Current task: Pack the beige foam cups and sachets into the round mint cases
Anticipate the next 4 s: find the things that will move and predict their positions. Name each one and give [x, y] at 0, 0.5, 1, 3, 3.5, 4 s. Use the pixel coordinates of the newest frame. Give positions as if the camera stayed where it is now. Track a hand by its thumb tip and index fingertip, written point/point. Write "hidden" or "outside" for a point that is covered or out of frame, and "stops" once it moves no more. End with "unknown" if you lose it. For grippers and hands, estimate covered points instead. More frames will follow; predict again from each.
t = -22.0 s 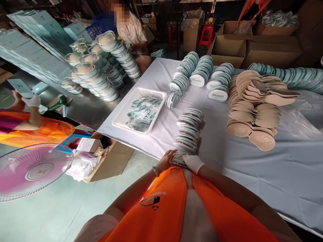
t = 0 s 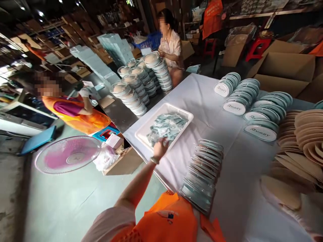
flat pale sachet: [165, 142] [137, 134] [192, 165] hidden hidden hidden
beige foam cup pair: hidden hidden [313, 211] [313, 211] [260, 210] [201, 200]
left hand: [172, 142]/[169, 138] [154, 131]/[150, 131] [203, 176]/[196, 158] unknown

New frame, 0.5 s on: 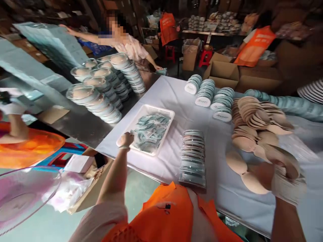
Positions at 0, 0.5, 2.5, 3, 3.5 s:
flat pale sachet: [123, 141] [189, 150] hidden hidden hidden
beige foam cup pair: hidden [258, 152] [258, 152] [236, 164] [201, 175]
left hand: [141, 133]/[137, 135] [200, 154]/[190, 144] unknown

